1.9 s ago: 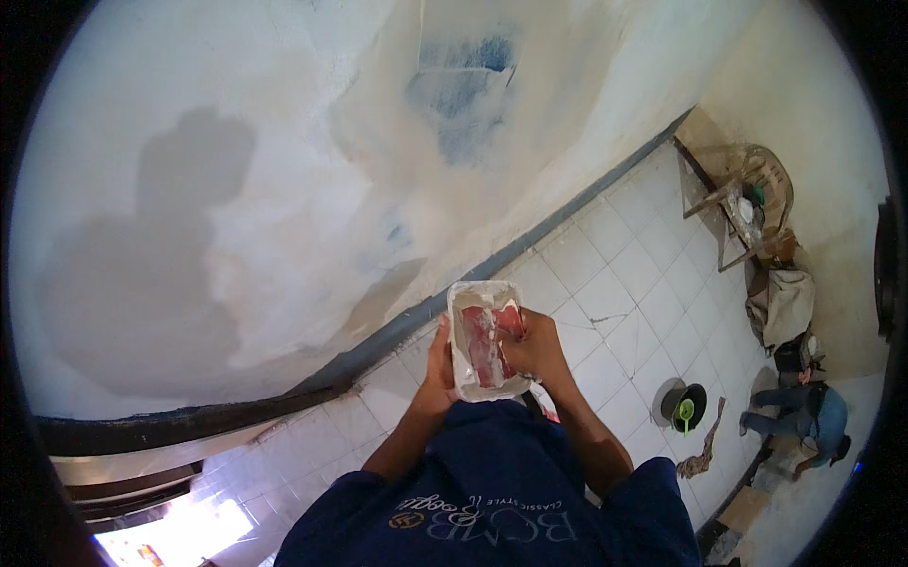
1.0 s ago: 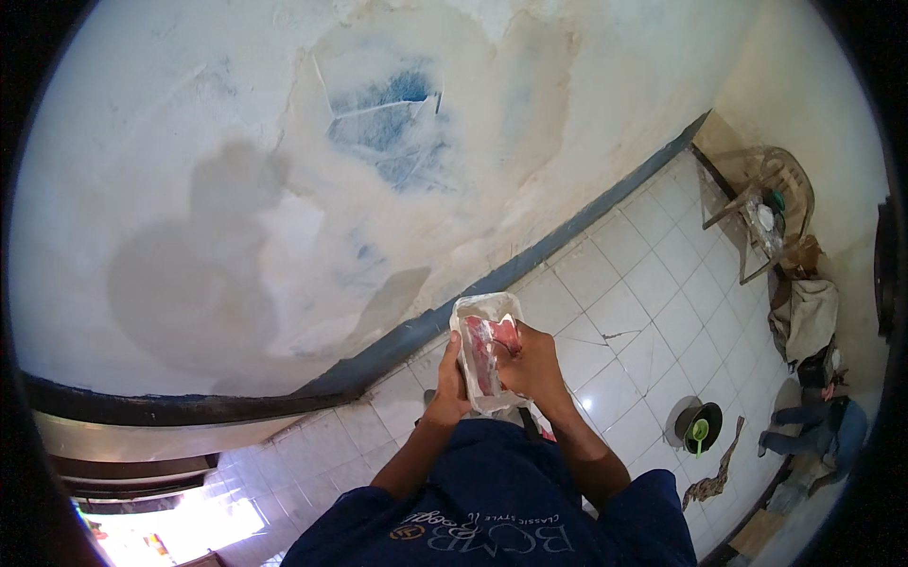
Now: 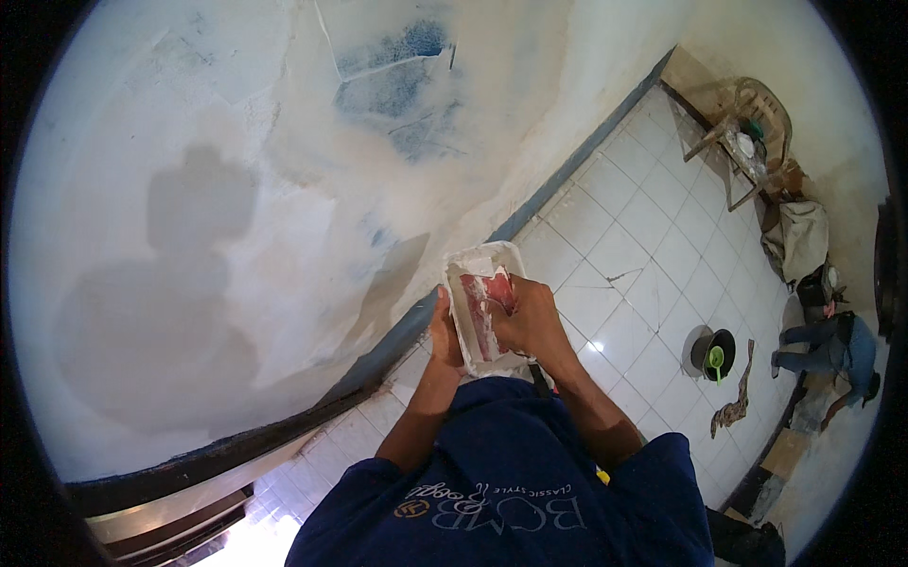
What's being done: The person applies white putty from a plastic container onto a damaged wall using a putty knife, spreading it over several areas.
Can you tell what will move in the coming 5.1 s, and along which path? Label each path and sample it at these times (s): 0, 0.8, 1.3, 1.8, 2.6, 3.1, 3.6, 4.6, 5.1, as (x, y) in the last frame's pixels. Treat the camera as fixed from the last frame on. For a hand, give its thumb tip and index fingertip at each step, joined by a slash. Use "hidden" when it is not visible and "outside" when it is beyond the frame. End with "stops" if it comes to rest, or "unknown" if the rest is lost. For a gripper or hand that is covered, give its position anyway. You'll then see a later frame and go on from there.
white plastic putty container: (490, 309) (492, 303) (493, 305) (490, 307) (498, 309) (503, 296) stops
red putty knife: (487, 305) (489, 298) (500, 302) (513, 291) (501, 298) (512, 284) (500, 288) (507, 297) (513, 285)
left hand: (437, 286)/(475, 272) (436, 283)/(475, 270) (435, 293)/(480, 271) (430, 295)/(470, 268) (439, 300)/(477, 273) (444, 283)/(482, 259) (446, 282)/(487, 253) (458, 282)/(498, 264) (445, 293)/(491, 265)
right hand: (493, 302)/(497, 294) (496, 305)/(503, 295) (504, 305)/(508, 298) (517, 298)/(523, 288) (500, 307)/(508, 295) (513, 292)/(518, 279) (511, 290)/(518, 281) (511, 304)/(514, 297) (524, 286)/(532, 281)

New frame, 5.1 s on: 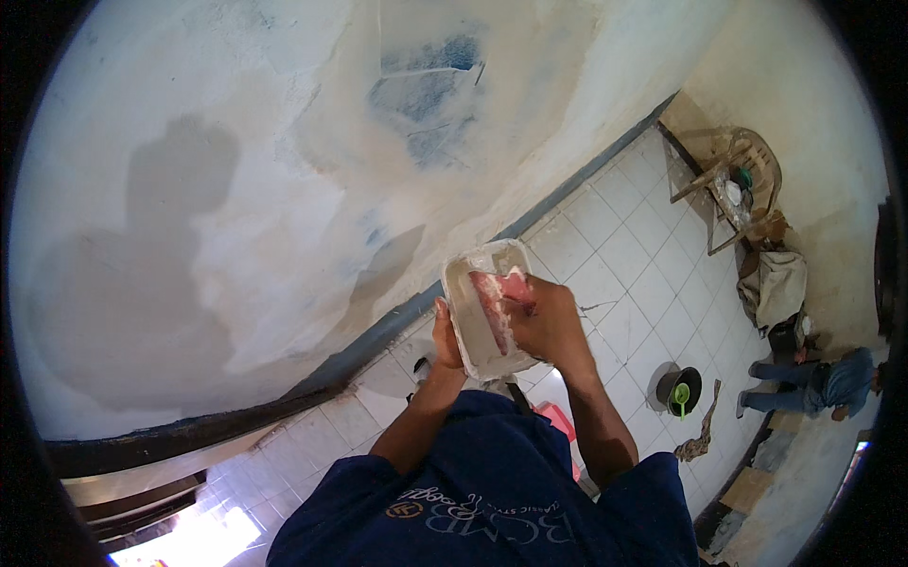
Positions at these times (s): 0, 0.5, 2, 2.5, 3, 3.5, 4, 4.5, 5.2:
red putty knife: (499, 299) (517, 295) (486, 304) (493, 297) (480, 303) (472, 305) (490, 296) stops
left hand: (429, 300)/(477, 279) (442, 302)/(483, 280) (427, 302)/(469, 277) (422, 298)/(462, 278) (420, 299)/(464, 280) (425, 304)/(459, 279) (429, 306)/(461, 278) (439, 306)/(470, 286) (442, 316)/(474, 294)
right hand: (510, 301)/(517, 297) (522, 300)/(533, 285) (500, 303)/(508, 289) (501, 303)/(505, 284) (494, 307)/(500, 289) (484, 310)/(492, 291) (496, 300)/(502, 287) (499, 312)/(499, 298) (488, 318)/(485, 300)

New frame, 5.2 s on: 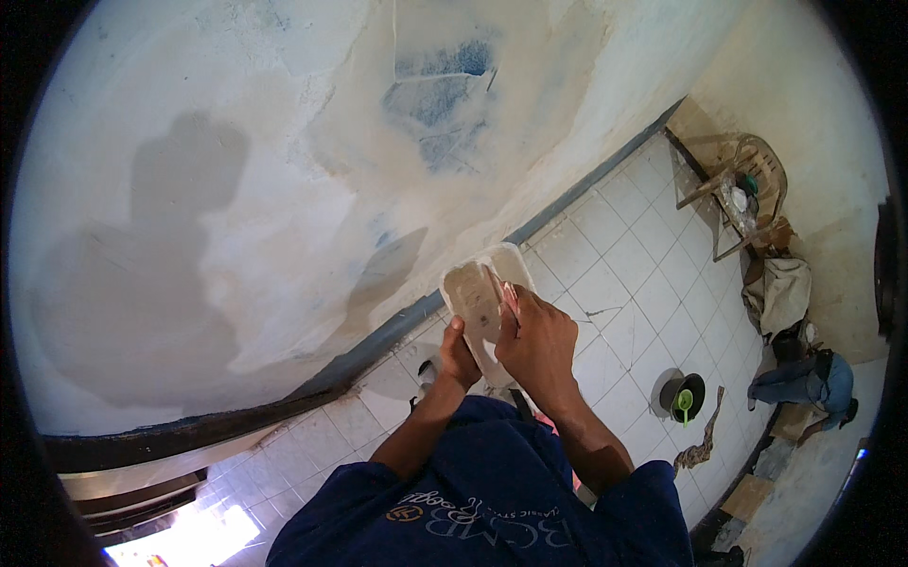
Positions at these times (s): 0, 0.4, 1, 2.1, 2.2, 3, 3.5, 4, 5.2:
white plastic putty container: (491, 312) (488, 316) (484, 316) (482, 319) (482, 319) (479, 319) stops
left hand: (451, 317)/(483, 296) (439, 314)/(475, 288) (428, 314)/(469, 289) (429, 316)/(468, 288) (429, 316)/(467, 288) (428, 317)/(465, 286) (427, 318)/(463, 288) stops
right hand: (498, 319)/(496, 302) (517, 312)/(519, 299) (505, 314)/(510, 301) (506, 315)/(507, 301) (505, 315)/(506, 301) (501, 314)/(505, 302) (505, 311)/(508, 296) (500, 315)/(506, 304) (495, 323)/(501, 309)

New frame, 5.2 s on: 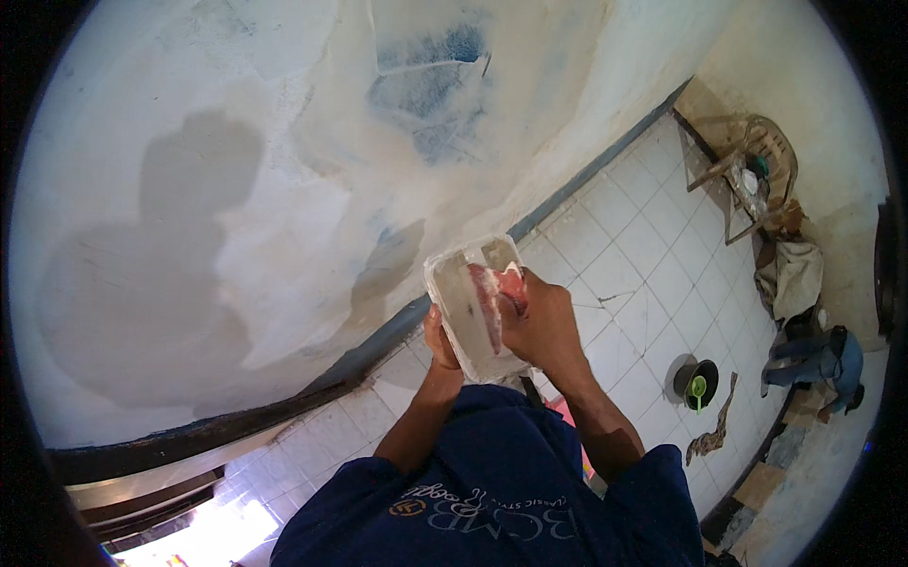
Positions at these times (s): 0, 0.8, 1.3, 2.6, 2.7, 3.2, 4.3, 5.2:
red putty knife: (497, 295) (484, 296) (523, 273) (513, 273) (510, 273) (470, 304) (501, 287) (488, 294)
left hand: (426, 307)/(461, 276) (425, 307)/(457, 274) (433, 304)/(470, 270) (457, 304)/(482, 284) (462, 304)/(485, 287) (451, 312)/(479, 284) (414, 313)/(455, 274) (416, 315)/(459, 277)
right hand: (497, 306)/(503, 292) (486, 302)/(499, 291) (524, 285)/(532, 271) (521, 282)/(525, 274) (517, 283)/(520, 276) (475, 315)/(475, 304) (512, 285)/(515, 276) (500, 296)/(502, 283)

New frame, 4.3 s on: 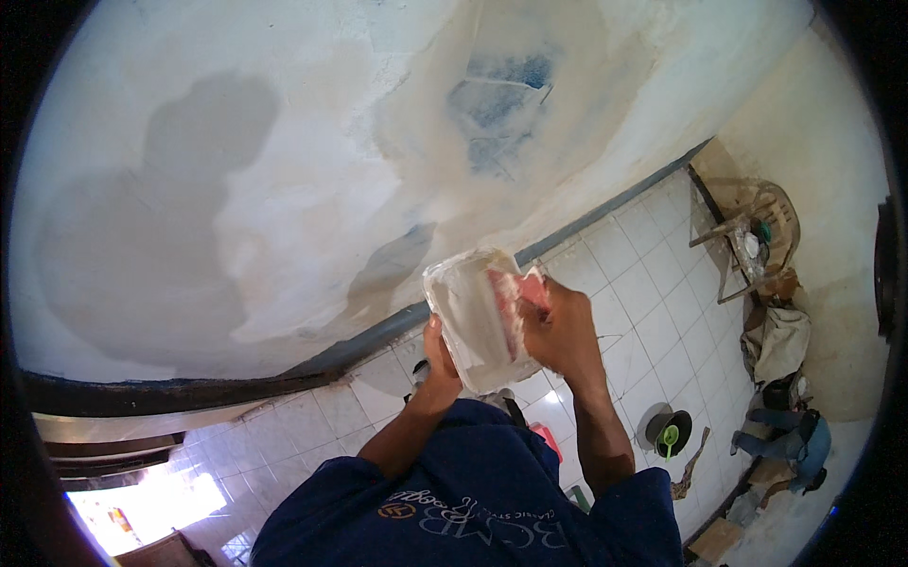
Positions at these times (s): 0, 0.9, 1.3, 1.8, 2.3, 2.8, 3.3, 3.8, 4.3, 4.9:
red putty knife: (516, 301) (503, 305) (496, 309) (509, 300) (502, 308) (495, 308) (504, 302) (500, 305) (487, 312) (517, 294)
right hand: (527, 300)/(531, 293) (514, 309)/(517, 297) (509, 309)/(512, 298) (521, 303)/(522, 292) (511, 311)/(512, 298) (506, 312)/(510, 301) (516, 306)/(517, 295) (512, 307)/(516, 297) (501, 315)/(503, 301) (523, 300)/(527, 293)

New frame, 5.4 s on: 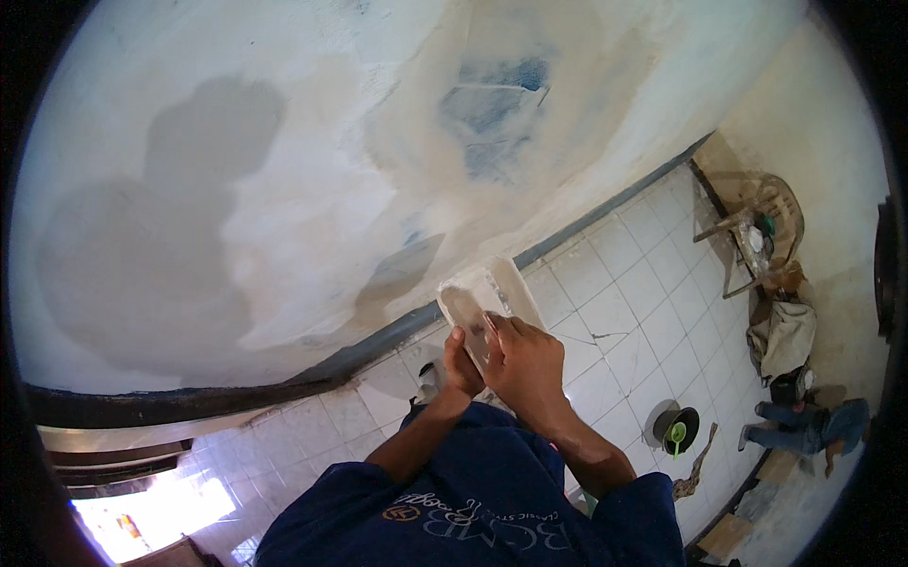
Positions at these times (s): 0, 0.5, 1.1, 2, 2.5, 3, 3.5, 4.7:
red putty knife: (491, 329) (467, 328) (516, 315) (512, 309) (504, 315) (488, 324) (480, 320) (517, 302)
left hand: (446, 333)/(484, 311) (431, 352)/(477, 320) (449, 338)/(476, 305) (438, 321)/(479, 292) (440, 319)/(480, 296) (434, 322)/(476, 296) (435, 323)/(474, 298) (427, 316)/(463, 288)
right hand: (493, 338)/(489, 316) (481, 346)/(474, 330) (516, 327)/(513, 311) (519, 314)/(525, 311) (512, 315)/(520, 315) (498, 325)/(510, 322) (492, 322)/(505, 317) (526, 304)/(535, 301)

